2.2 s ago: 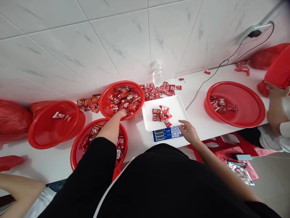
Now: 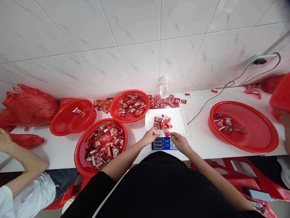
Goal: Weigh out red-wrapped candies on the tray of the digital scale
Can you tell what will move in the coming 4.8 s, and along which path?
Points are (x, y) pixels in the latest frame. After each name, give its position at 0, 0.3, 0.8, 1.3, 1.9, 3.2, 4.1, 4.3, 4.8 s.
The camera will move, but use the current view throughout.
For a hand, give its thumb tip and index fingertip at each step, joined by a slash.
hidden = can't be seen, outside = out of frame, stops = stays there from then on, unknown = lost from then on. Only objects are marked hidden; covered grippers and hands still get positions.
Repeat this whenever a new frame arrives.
handful of red-wrapped candies: (163, 124) (163, 124) (163, 124) (163, 125) (163, 123) (125, 119) (80, 120) stops
left hand: (161, 134)/(159, 130) (157, 133)/(157, 132) (158, 135)/(158, 131) (162, 133)/(157, 116) (167, 126)/(164, 120) (118, 117)/(122, 116) (111, 107)/(111, 107) (127, 109)/(126, 106) (133, 105)/(128, 102)
right hand: (172, 138)/(169, 134) (170, 138)/(167, 135) (167, 138)/(165, 132) (164, 133)/(167, 118) (163, 130)/(163, 119) (158, 128)/(160, 119) (154, 130)/(156, 125) (155, 129)/(156, 125) (161, 129)/(162, 125)

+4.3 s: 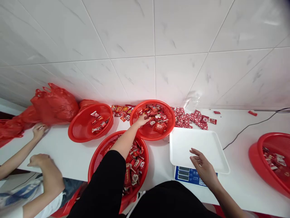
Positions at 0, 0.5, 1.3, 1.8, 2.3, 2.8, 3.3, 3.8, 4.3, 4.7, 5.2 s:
few red-wrapped candies: hidden hidden hidden hidden (154, 119) (189, 146) (200, 153) stops
handful of red-wrapped candies: hidden hidden hidden hidden hidden hidden hidden (159, 126) (177, 130) (187, 139) (189, 139)
left hand: (150, 120)/(148, 116) (155, 115)/(149, 110) (160, 125)/(155, 117) (158, 130)/(157, 121) (156, 120)/(156, 115) (191, 142)/(191, 131) (164, 126)/(161, 125) (166, 129)/(163, 125) (182, 133)/(179, 127) (187, 151)/(188, 138) (173, 130)/(173, 128)
right hand: (192, 158)/(191, 150) (199, 159)/(198, 152) (197, 157)/(195, 151) (197, 161)/(195, 154) (208, 171)/(204, 163) (215, 171)/(209, 163) (216, 169)/(211, 161) (210, 166)/(205, 159) (214, 173)/(207, 165) (210, 164)/(205, 154) (206, 166)/(200, 156)

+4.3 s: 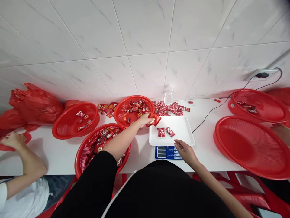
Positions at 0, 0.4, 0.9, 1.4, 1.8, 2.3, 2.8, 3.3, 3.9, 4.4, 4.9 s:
handful of red-wrapped candies: (154, 119) (163, 126) stops
few red-wrapped candies: hidden hidden hidden hidden hidden hidden hidden (150, 122) (155, 140) (169, 149) (185, 138)
left hand: (155, 119)/(154, 116) (161, 134)/(163, 125) (149, 119)/(150, 118) (141, 123)/(138, 120) (142, 124)/(141, 122) (141, 126)/(142, 125) (142, 125)/(140, 126) (149, 119)/(150, 121) (156, 136)/(156, 139) (168, 144)/(167, 146) (160, 138)/(161, 140)
right hand: (176, 145)/(174, 141) (176, 141)/(174, 134) (174, 143)/(171, 137) (177, 149)/(174, 144) (175, 147)/(173, 141) (179, 150)/(177, 144) (180, 150)/(178, 144) (177, 139)/(177, 132) (177, 135)/(177, 129) (172, 148)/(176, 151) (184, 139)/(184, 140)

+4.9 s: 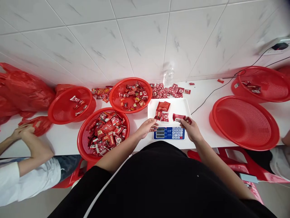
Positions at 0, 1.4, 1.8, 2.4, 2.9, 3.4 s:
handful of red-wrapped candies: (162, 109) (160, 109) (166, 108) (232, 113) (222, 121) (222, 121)
few red-wrapped candies: (181, 119) (144, 125) (144, 126) (147, 124) (146, 126) (146, 128)
red-wrapped candy: hidden hidden (161, 111) (161, 111) (161, 111) (175, 113)
left hand: (157, 120)/(157, 122) (143, 118)/(146, 117) (144, 119)/(147, 119) (147, 117)/(150, 117) (145, 118)/(150, 118) (142, 120)/(147, 120)
right hand: (180, 120)/(180, 121) (156, 114)/(157, 108) (165, 104)/(168, 102) (224, 111)/(238, 109) (167, 115)/(165, 108) (177, 113)/(175, 110)

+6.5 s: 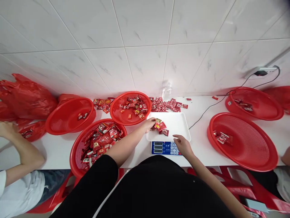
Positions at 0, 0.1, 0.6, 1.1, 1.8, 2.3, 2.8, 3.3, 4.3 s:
red-wrapped candy: hidden hidden (149, 134) (150, 134) (148, 136) (152, 128) (161, 149) (172, 144) (181, 142)
left hand: (160, 122)/(158, 121) (160, 122)/(158, 121) (153, 129)/(152, 127) (154, 130)/(152, 127) (151, 132)/(151, 130) (154, 123)/(152, 122) (163, 155)/(164, 148) (161, 144)/(159, 139) (158, 129)/(156, 122)
right hand: (175, 139)/(172, 136) (176, 139)/(173, 137) (172, 140)/(170, 137) (174, 142)/(171, 139) (174, 143)/(171, 140) (173, 143)/(171, 140) (165, 150)/(163, 146) (176, 144)/(175, 145) (185, 143)/(183, 143)

